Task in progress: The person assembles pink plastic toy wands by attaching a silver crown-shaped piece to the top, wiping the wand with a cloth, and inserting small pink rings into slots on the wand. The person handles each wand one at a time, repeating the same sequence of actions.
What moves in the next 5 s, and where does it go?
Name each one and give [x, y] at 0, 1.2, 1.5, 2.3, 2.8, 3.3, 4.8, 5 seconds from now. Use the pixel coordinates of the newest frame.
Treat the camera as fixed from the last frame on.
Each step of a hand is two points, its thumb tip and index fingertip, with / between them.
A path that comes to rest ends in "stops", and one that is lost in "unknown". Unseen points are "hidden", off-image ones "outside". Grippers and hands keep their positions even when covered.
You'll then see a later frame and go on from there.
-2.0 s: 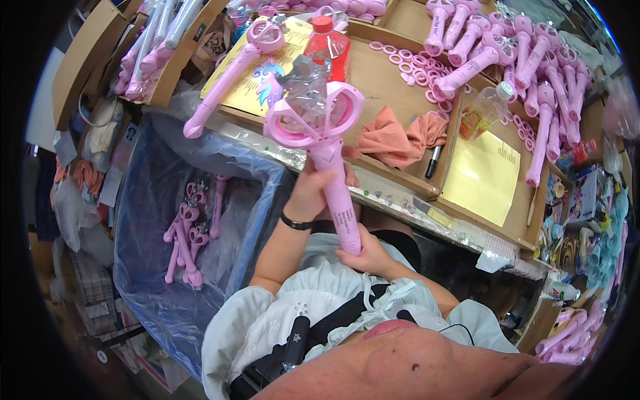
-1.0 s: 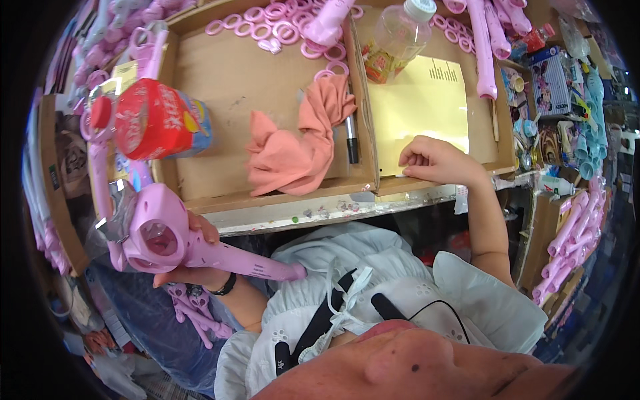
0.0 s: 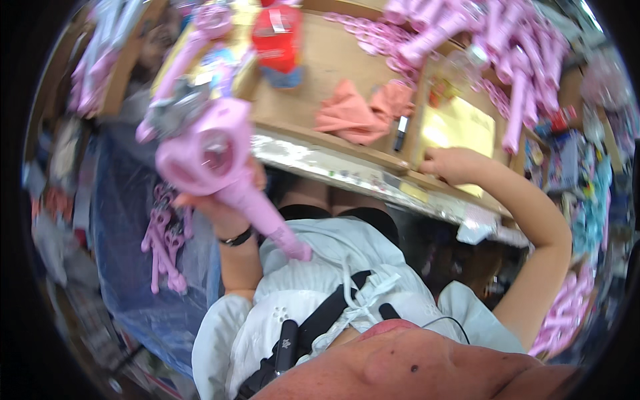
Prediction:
pink toy wand with silver crown: [235, 185] [271, 175] [275, 171] stops
thin metal tool: hidden [306, 175] [317, 164] [333, 141] [337, 144] [337, 145] [315, 168] [317, 167]
left hand: [168, 218]/[232, 144] [227, 156]/[265, 121] [256, 149]/[252, 110] [300, 154]/[238, 110] [306, 154]/[234, 114] [302, 160]/[239, 117] [238, 160]/[257, 123] [242, 160]/[258, 122]
right hand: [440, 178]/[424, 172] [313, 186]/[313, 181] [324, 174]/[327, 164] [337, 148]/[347, 146] [340, 152]/[348, 149] [340, 155]/[345, 159] [318, 177]/[327, 174] [324, 179]/[333, 177]

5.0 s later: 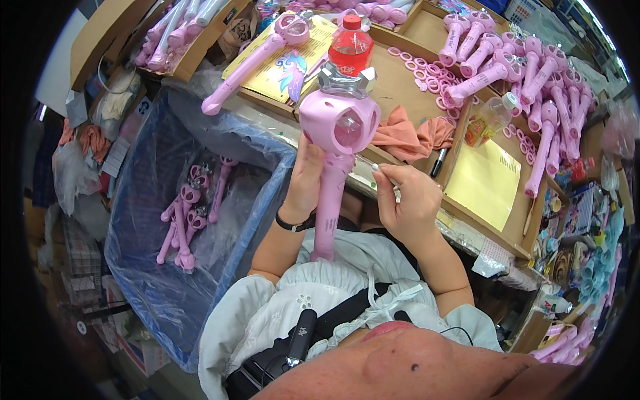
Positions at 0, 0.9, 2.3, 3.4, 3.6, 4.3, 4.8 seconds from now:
pink toy wand with silver crown: [336, 163] [335, 170] [332, 171] [320, 132] [321, 134] [329, 141] [298, 154]
thin metal tool: [372, 166] [370, 175] [364, 176] [360, 209] [362, 209] [367, 222] hidden
left hand: [311, 144]/[328, 120] [335, 169]/[313, 121] [334, 163]/[316, 126] [335, 152]/[331, 129] [338, 153]/[334, 130] [342, 160]/[341, 131] [236, 139]/[290, 107]
right hand: [376, 175]/[386, 173] [374, 182]/[378, 174] [368, 181]/[371, 172] [326, 234]/[348, 216] [326, 234]/[348, 218] [336, 236]/[357, 222] [428, 196]/[426, 198]

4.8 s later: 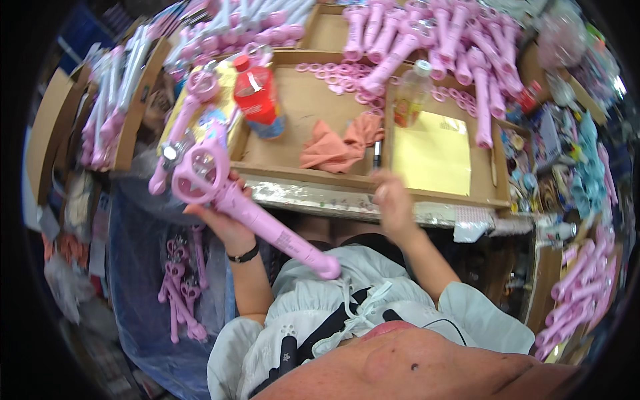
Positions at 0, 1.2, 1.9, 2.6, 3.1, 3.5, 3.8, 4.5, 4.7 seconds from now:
pink toy wand with silver crown: [240, 205] [409, 2] [401, 18] [395, 20] stops
pink toy wand with silver crown: [200, 255] [200, 255] [200, 255] [200, 255] [206, 244] [207, 255] [203, 255] [255, 165] [335, 146]
orange cloth: [340, 145] [340, 145] [340, 145] [340, 145] [340, 145] [340, 145] [340, 145] [327, 99] [320, 147]
left hand: [182, 212]/[218, 165] [335, 218]/[338, 198] [317, 218]/[324, 202] [222, 297]/[235, 295] [208, 263]/[205, 261] [212, 265]/[205, 265] [209, 263]/[211, 266] [285, 243]/[270, 219] [342, 216]/[322, 181]
right hand: [376, 195]/[376, 197] [419, 13]/[412, 25] [396, 26]/[404, 31] [234, 275]/[211, 268] [245, 288]/[245, 282] [241, 289]/[243, 281] [245, 289]/[238, 280] [351, 121]/[351, 114] [328, 142]/[342, 125]

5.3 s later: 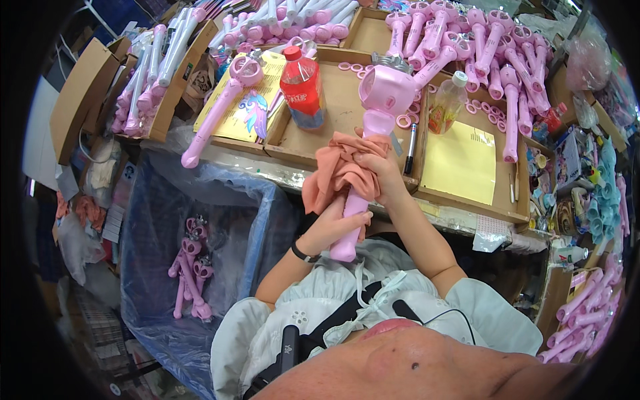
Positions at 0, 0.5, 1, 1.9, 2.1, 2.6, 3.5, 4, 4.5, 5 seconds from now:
pink toy wand with silver crown: [370, 155] [295, 161] [313, 172] [279, 174] [291, 187] [343, 205] [349, 217] [339, 207] [339, 215] [335, 209]
orange cloth: [345, 170] [344, 243] [330, 220] [357, 250] [380, 205] [378, 180] [402, 204] [387, 193] [389, 202] [355, 221]
left hand: [365, 220]/[367, 206] [239, 147]/[275, 120] [243, 158]/[294, 127] [220, 156]/[259, 135] [283, 156]/[290, 148] [363, 202]/[348, 170] [356, 241]/[356, 191] [361, 212]/[331, 167] [350, 215]/[347, 178] [326, 196]/[355, 194]
right hand: [360, 154]/[348, 139] [349, 244]/[331, 217] [331, 213]/[328, 207] [352, 225]/[346, 232] [405, 171]/[391, 176] [363, 141]/[363, 136] [420, 176]/[385, 140] [385, 156]/[376, 139] [397, 162]/[387, 143] [352, 201]/[347, 171]

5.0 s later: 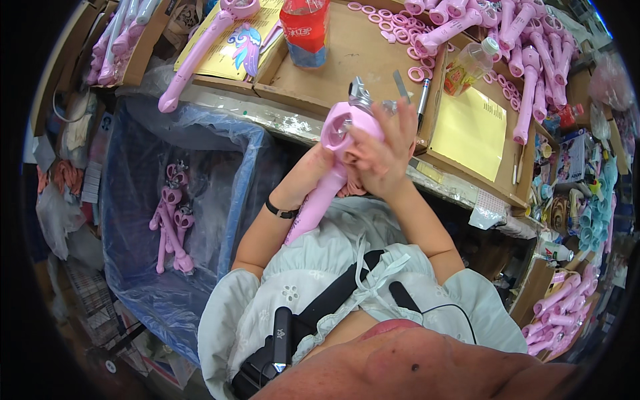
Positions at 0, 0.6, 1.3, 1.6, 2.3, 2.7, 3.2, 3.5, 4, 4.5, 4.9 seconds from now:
pink toy wand with silver crown: [335, 165] [310, 173] [313, 171] [323, 169] [332, 175] stops
orange cloth: [355, 180] [393, 126] [382, 85] stops
blade with yellow handle: [426, 169] [426, 169] [426, 169] [435, 186] [385, 149] [376, 155] [384, 150] [386, 140] [383, 150] [370, 156] [397, 135]
left hand: [325, 150]/[357, 148] [282, 134]/[341, 148] [297, 128]/[346, 138] [313, 132]/[345, 145] [336, 143]/[342, 134] [337, 144]/[343, 135] [337, 144]/[342, 135] [336, 145]/[342, 136] [333, 143]/[343, 137] [332, 144]/[343, 136] [351, 156]/[348, 133]
right hand: [357, 159]/[354, 122] [411, 110]/[408, 110] [415, 186]/[423, 172] [428, 185]/[429, 178] [379, 154]/[387, 148] [375, 159]/[379, 155] [378, 153]/[385, 147] [382, 149]/[390, 145] [378, 150]/[385, 146] [376, 149]/[381, 146] [402, 129]/[395, 118]

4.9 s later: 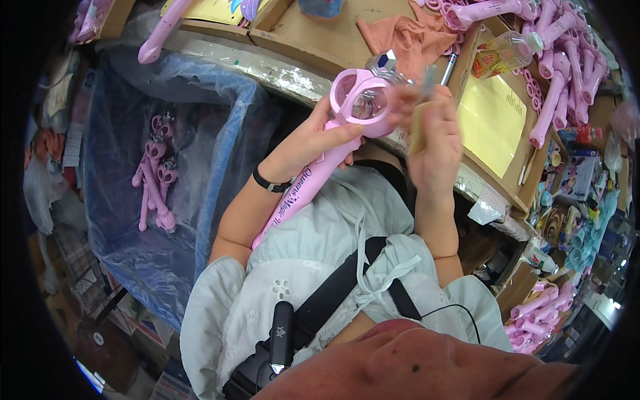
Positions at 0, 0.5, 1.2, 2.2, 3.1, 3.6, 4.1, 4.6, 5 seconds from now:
blade with yellow handle: [420, 115] [407, 115] [395, 109] [397, 102] [394, 106] [395, 121] [394, 121] [393, 118] [422, 98]
left hand: [359, 128]/[356, 98] [371, 138]/[354, 96] [369, 135]/[355, 94] stops
right hand: [427, 108]/[420, 93] [405, 123]/[411, 114] [393, 113]/[400, 109] [396, 106]/[402, 104] [396, 109]/[401, 108] [404, 132]/[407, 125] [404, 129]/[408, 123] [405, 127]/[406, 119] [409, 104]/[413, 100]

